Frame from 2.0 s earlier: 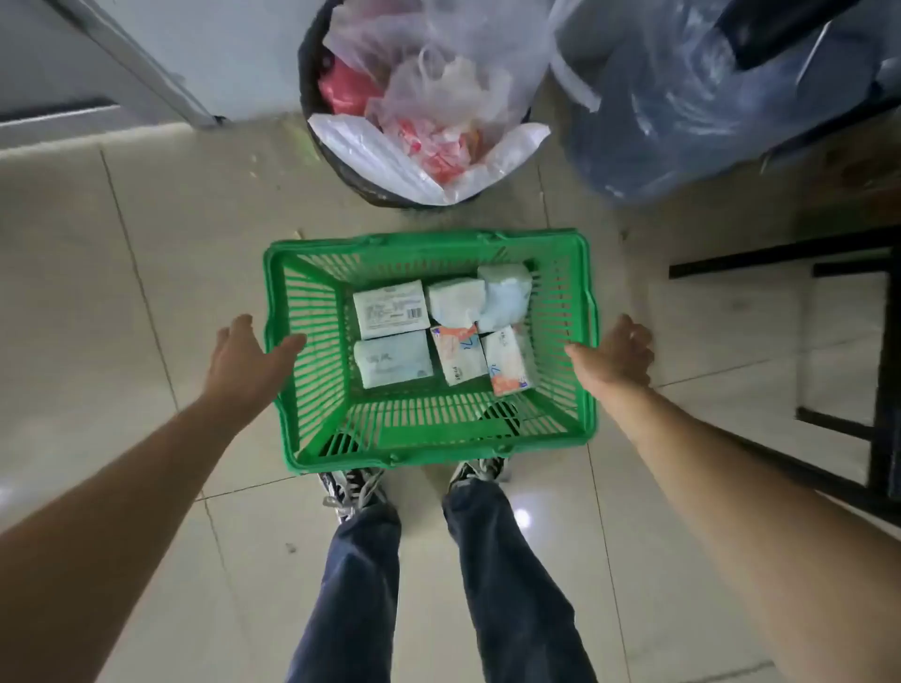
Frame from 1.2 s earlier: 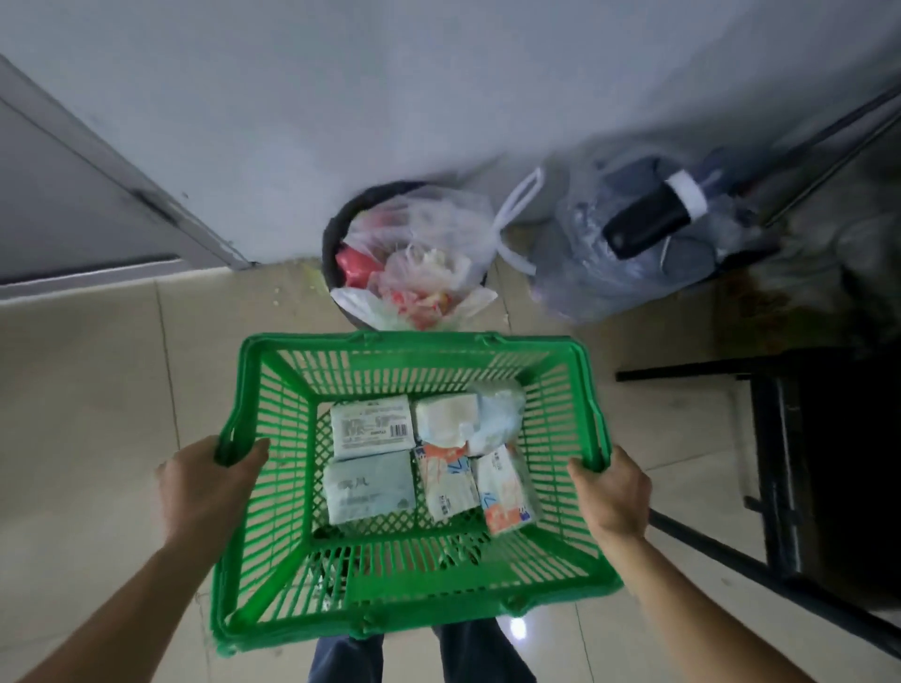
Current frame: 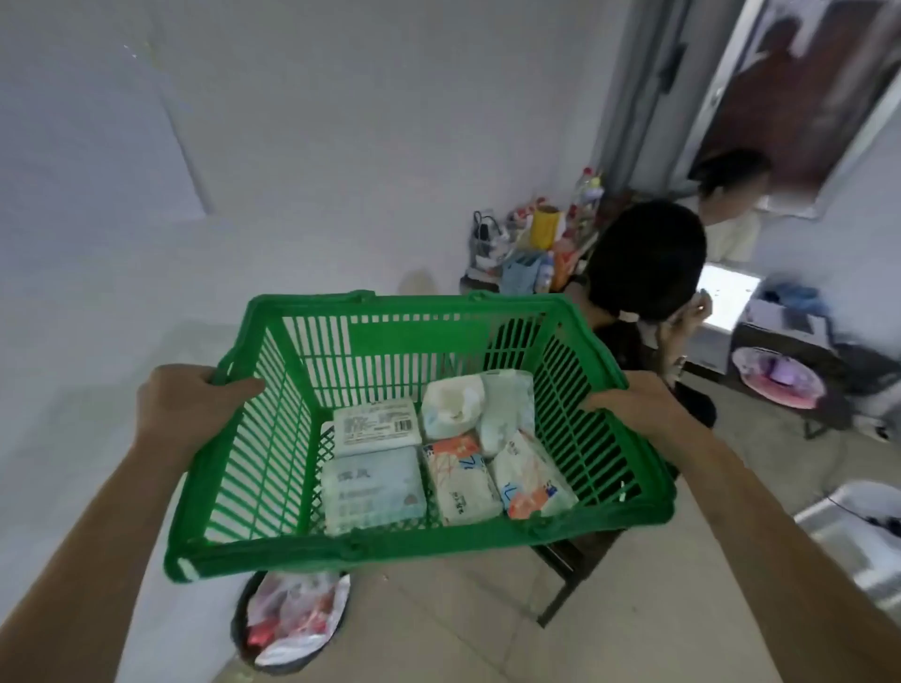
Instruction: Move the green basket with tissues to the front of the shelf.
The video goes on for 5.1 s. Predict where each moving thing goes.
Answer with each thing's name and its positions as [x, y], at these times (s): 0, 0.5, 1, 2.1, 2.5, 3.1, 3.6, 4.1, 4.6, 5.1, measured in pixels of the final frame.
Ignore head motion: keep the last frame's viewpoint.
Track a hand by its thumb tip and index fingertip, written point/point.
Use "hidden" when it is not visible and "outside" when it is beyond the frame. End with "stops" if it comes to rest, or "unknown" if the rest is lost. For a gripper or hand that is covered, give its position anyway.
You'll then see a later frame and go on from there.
green shopping basket: [422, 434] [708, 497] outside outside outside outside outside outside outside outside
left hand: [265, 376]/[233, 414] [546, 384]/[515, 404] outside outside outside outside outside outside outside outside
right hand: [585, 406]/[584, 402] outside outside outside outside outside outside outside outside outside

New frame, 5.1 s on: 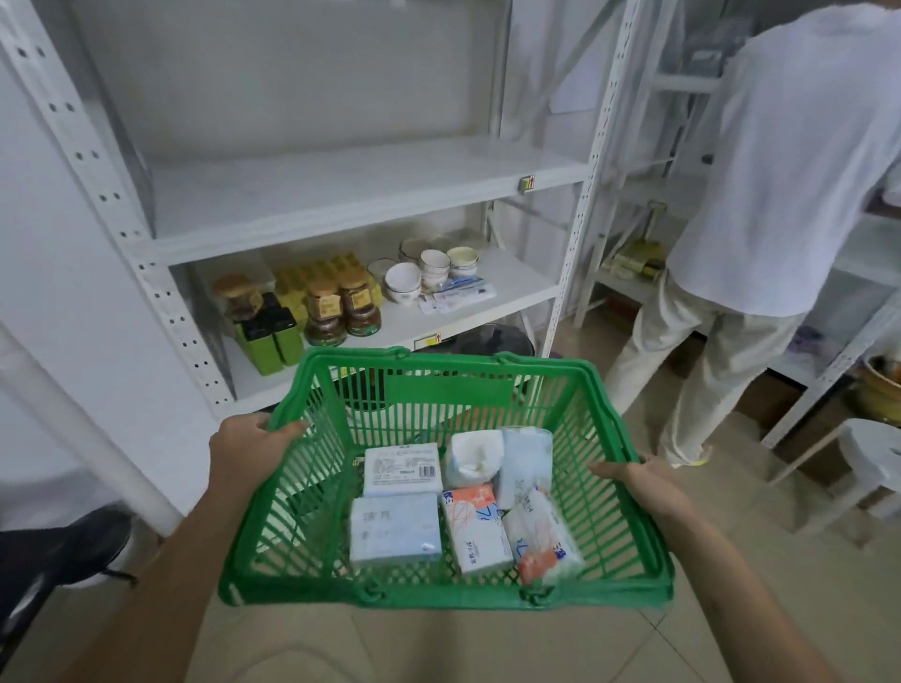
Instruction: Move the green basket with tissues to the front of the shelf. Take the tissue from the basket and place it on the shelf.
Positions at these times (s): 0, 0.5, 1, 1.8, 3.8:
green shopping basket: [448, 482] [523, 391] [512, 362] [516, 394] [472, 456]
left hand: [308, 420]/[289, 447] [402, 361]/[390, 382] [410, 361]/[408, 368] [446, 421]/[446, 428] [410, 491]/[393, 497]
right hand: [591, 474]/[603, 478] [614, 386]/[616, 386] [575, 352]/[579, 357] [561, 387]/[563, 383] [509, 452]/[513, 443]

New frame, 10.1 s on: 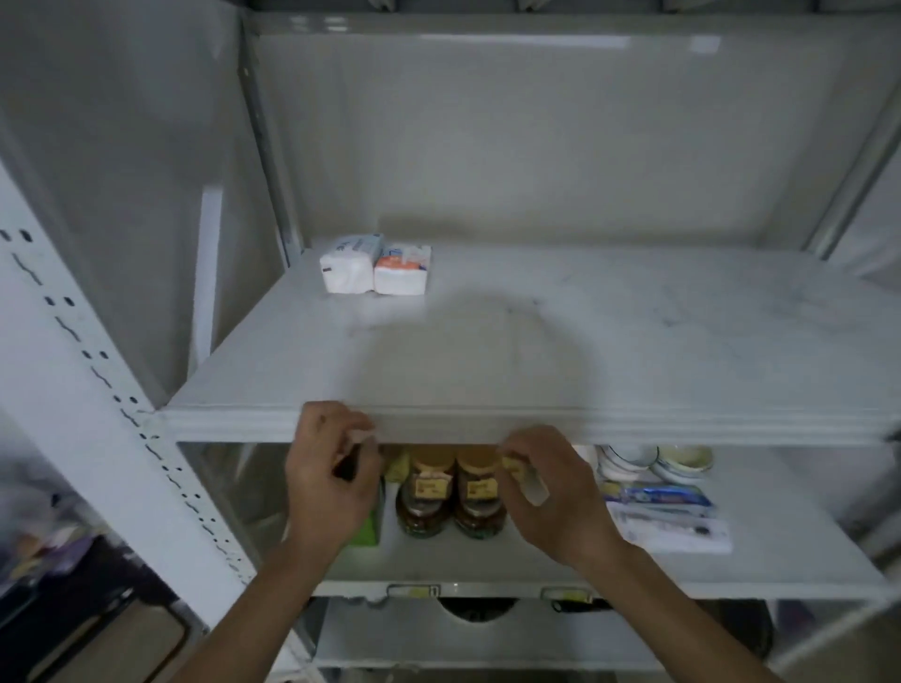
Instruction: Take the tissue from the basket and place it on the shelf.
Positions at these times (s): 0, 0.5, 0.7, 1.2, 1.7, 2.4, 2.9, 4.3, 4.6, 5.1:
white tissue pack with barcode: outside outside outside outside outside outside outside outside outside [471, 672]
orange and white tissue pack: hidden outside outside outside outside outside outside outside outside [533, 651]
left hand: [369, 434]/[374, 428] [527, 644]/[519, 597] outside/[516, 676] outside outside outside outside outside outside outside/[486, 679]
right hand: [503, 464]/[499, 454] outside/[629, 634] outside outside outside outside outside outside outside [512, 643]/[512, 632]

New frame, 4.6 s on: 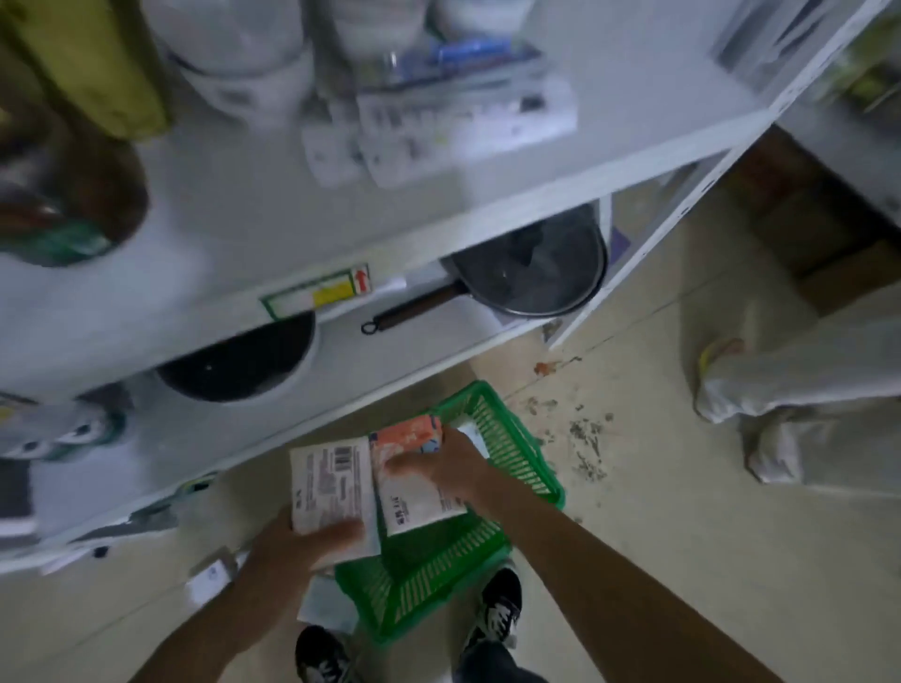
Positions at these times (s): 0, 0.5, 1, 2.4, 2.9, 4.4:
white tissue pack with barcode: [334, 499] outside hidden hidden hidden hidden
orange and white tissue pack: [415, 473] [46, 464] hidden hidden hidden hidden
left hand: [364, 543]/[356, 511] outside unknown
right hand: [389, 470]/[388, 459] outside unknown

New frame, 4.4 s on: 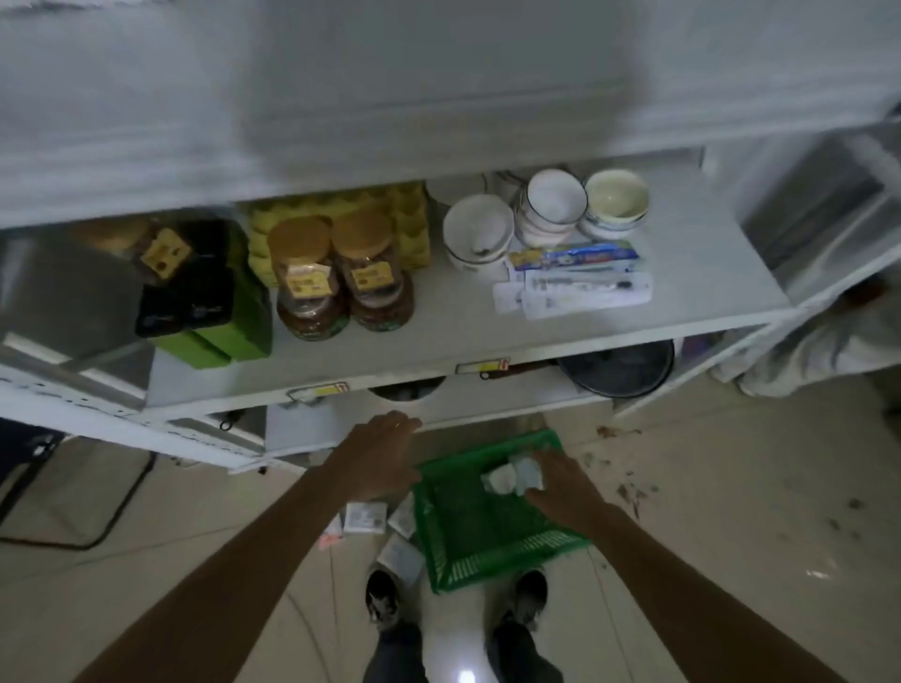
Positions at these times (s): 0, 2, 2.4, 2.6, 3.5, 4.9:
opened white tissue pack: [500, 480] [493, 492] [484, 518] [478, 525] [482, 509] [427, 396]
pale blue soft tissue pack: [527, 473] [520, 481] [518, 507] [511, 527] [510, 511] [561, 402]
left hand: [419, 474]/[417, 419] [491, 507]/[479, 482] [481, 521]/[475, 519] [479, 536]/[474, 526] [489, 532]/[483, 511] [443, 441]/[443, 397]
right hand: [527, 490]/[533, 456] [524, 488]/[530, 468] [511, 502]/[520, 489] [505, 517]/[519, 508] [496, 518]/[501, 513] [526, 400]/[537, 381]

